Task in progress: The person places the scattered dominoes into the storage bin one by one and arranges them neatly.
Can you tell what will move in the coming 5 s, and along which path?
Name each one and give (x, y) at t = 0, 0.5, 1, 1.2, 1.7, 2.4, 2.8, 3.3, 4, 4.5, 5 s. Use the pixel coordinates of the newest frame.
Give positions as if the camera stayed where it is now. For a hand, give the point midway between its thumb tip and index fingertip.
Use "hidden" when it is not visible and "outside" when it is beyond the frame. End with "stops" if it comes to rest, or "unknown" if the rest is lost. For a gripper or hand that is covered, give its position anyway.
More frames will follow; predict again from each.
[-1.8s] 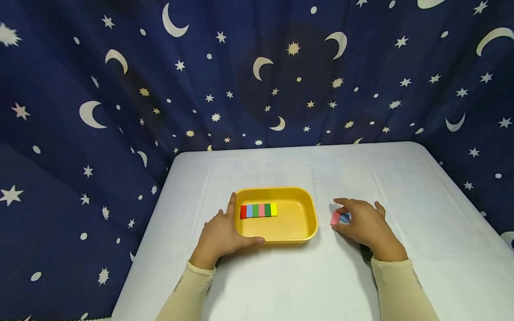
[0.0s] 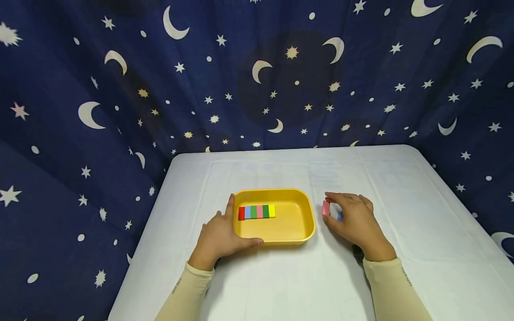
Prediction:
pink domino: (326, 208) (326, 207) (325, 205) (325, 204) (320, 200) (309, 194) (299, 189) (283, 185) (269, 187) (261, 203) (270, 207)

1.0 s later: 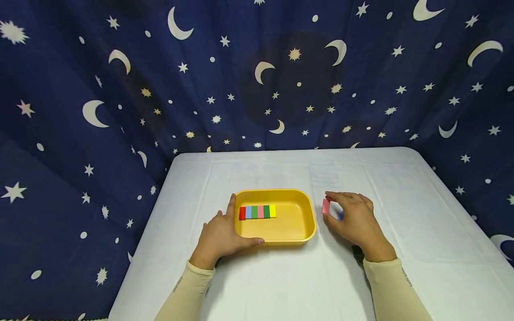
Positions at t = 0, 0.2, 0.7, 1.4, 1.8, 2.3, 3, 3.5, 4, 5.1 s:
pink domino: (326, 206) (326, 205) (321, 200) (310, 195) (301, 189) (285, 185) (270, 187) (263, 203) (271, 207) (276, 211)
right hand: (335, 205) (336, 204) (330, 199) (319, 193) (309, 188) (293, 183) (278, 186) (270, 203) (278, 205) (284, 208)

